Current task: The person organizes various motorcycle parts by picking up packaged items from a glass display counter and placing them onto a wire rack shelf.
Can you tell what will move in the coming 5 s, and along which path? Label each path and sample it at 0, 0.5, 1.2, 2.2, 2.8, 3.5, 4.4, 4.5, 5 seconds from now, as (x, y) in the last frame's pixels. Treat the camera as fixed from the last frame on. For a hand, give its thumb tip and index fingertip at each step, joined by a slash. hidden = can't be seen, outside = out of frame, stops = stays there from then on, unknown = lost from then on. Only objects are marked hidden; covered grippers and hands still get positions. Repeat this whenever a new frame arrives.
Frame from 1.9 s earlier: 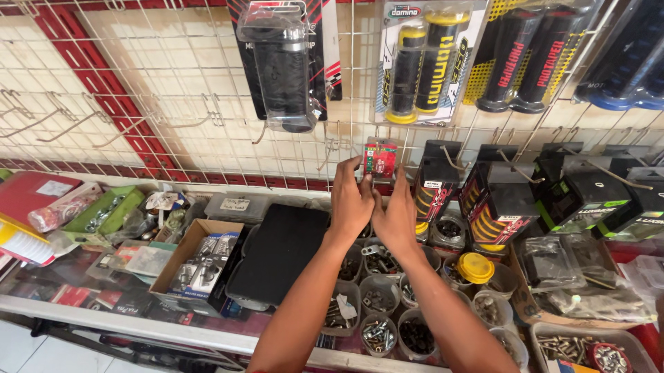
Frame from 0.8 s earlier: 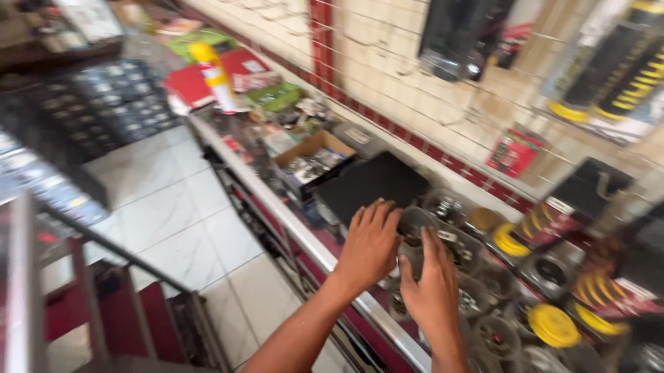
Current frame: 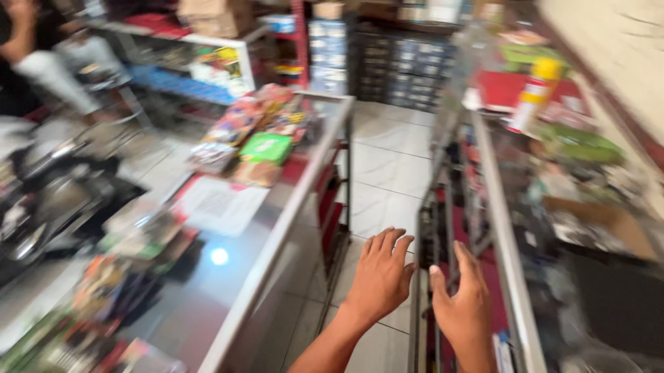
dark green LED bulb blister pack: hidden (127, 330) (127, 330) (127, 330) (137, 314) (163, 302) (172, 302) (173, 304) (178, 299)
left hand: (412, 266)/(409, 238) (331, 298)/(316, 271) (226, 318)/(201, 307) (186, 314)/(154, 309) (137, 315)/(69, 334) (176, 322)/(135, 317) (211, 328)/(201, 323) (214, 327)/(204, 320) (211, 332)/(199, 324)
right hand: (435, 266)/(459, 241) (345, 287)/(355, 253) (250, 302)/(238, 271) (191, 304)/(165, 280) (151, 298)/(129, 270) (169, 265)/(145, 248) (160, 261)/(158, 255) (161, 265)/(159, 260) (175, 255)/(171, 250)

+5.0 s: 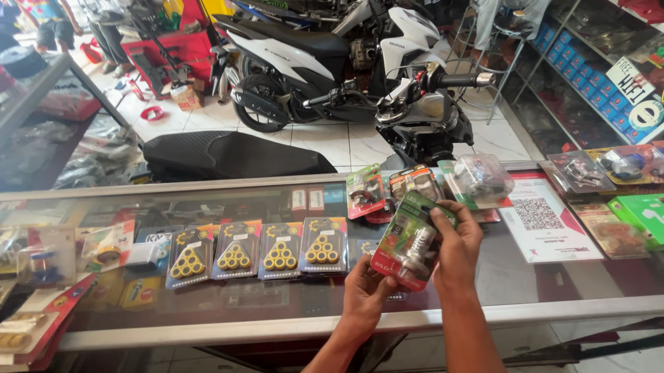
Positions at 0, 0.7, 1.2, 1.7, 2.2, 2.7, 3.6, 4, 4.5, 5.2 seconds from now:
dark green LED bulb blister pack: (414, 240) (414, 240) (440, 266) (508, 341) outside outside hidden hidden hidden hidden
left hand: (393, 276)/(392, 262) (398, 278)/(394, 269) (430, 299)/(418, 253) (485, 315)/(487, 318) outside outside unknown
right hand: (437, 210)/(439, 205) (436, 223)/(434, 209) (456, 251)/(448, 241) (525, 339)/(516, 324) outside outside unknown

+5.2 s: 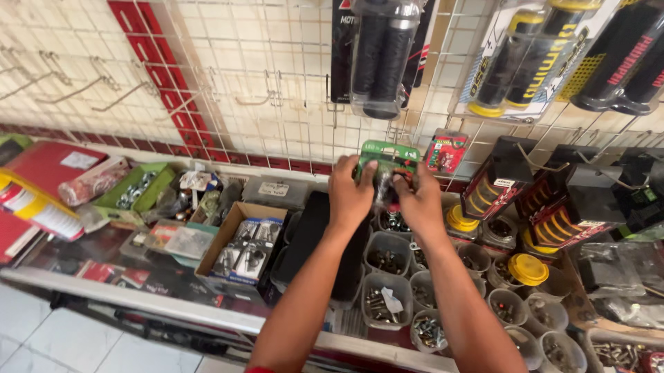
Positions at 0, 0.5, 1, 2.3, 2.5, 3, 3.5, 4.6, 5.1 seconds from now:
dark green LED bulb blister pack: (387, 173) (391, 158) (392, 145) (401, 146) (402, 146) (403, 147) (395, 147) (401, 153) (401, 153)
left hand: (375, 162)/(367, 163) (375, 146)/(365, 144) (376, 137)/(366, 131) (400, 137)/(405, 122) (394, 138)/(406, 123) (389, 142)/(403, 122) (379, 162)/(383, 143) (377, 196)/(370, 163) (372, 209)/(365, 172)
right hand: (395, 179)/(398, 169) (395, 178)/(428, 131) (382, 171)/(411, 127) (379, 175)/(413, 144) (379, 175)/(415, 150) (380, 179)/(414, 151) (380, 184)/(408, 157) (388, 204)/(398, 174) (385, 216)/(394, 183)

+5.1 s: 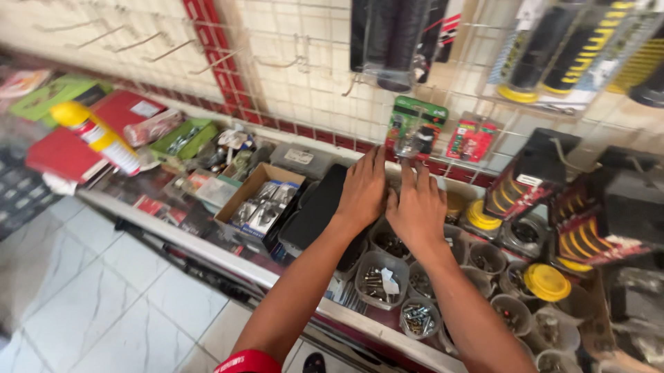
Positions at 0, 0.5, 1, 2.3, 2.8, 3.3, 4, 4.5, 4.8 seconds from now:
left hand: (383, 186)/(381, 146) (321, 229)/(311, 193) (229, 352)/(200, 327) outside unknown
right hand: (393, 193)/(407, 160) (333, 233)/(339, 192) (232, 345)/(220, 302) outside outside unknown

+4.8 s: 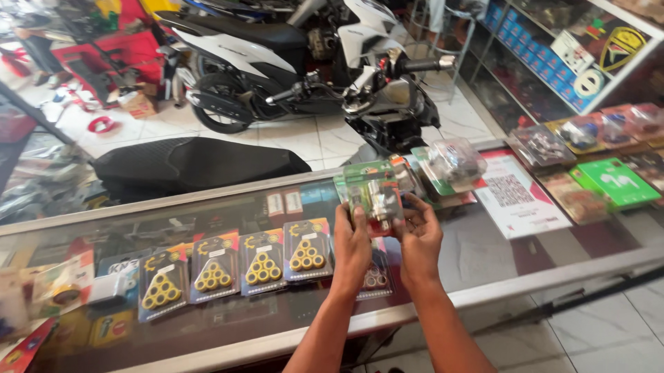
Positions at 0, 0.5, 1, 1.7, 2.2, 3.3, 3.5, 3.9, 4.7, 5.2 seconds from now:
light green LED bulb blister pack: (373, 199) (461, 256) (599, 313) outside outside hidden hidden hidden hidden hidden
left hand: (356, 207)/(356, 199) (438, 259)/(447, 259) (566, 312)/(564, 325) outside outside unknown
right hand: (395, 222)/(405, 196) (491, 279)/(476, 271) (622, 347)/(607, 329) outside outside unknown

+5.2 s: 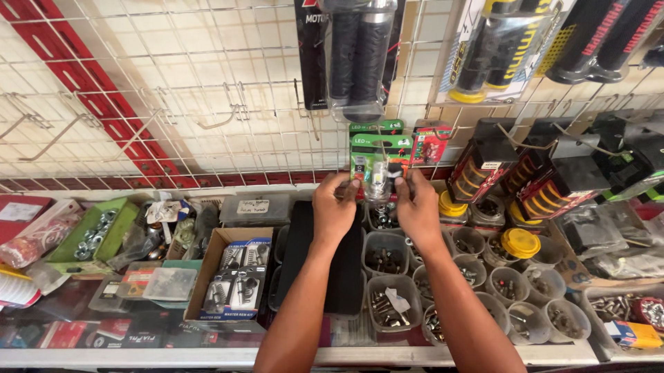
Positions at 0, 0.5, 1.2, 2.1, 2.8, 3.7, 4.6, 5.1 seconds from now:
left hand: (358, 182)/(358, 177) (358, 175)/(354, 170) (359, 168)/(345, 146) (355, 181)/(350, 160) (353, 258)/(342, 228) outside unknown
right hand: (398, 179)/(396, 179) (397, 170)/(401, 161) (396, 173)/(406, 154) (400, 183)/(407, 160) (385, 262)/(380, 233) outside outside unknown

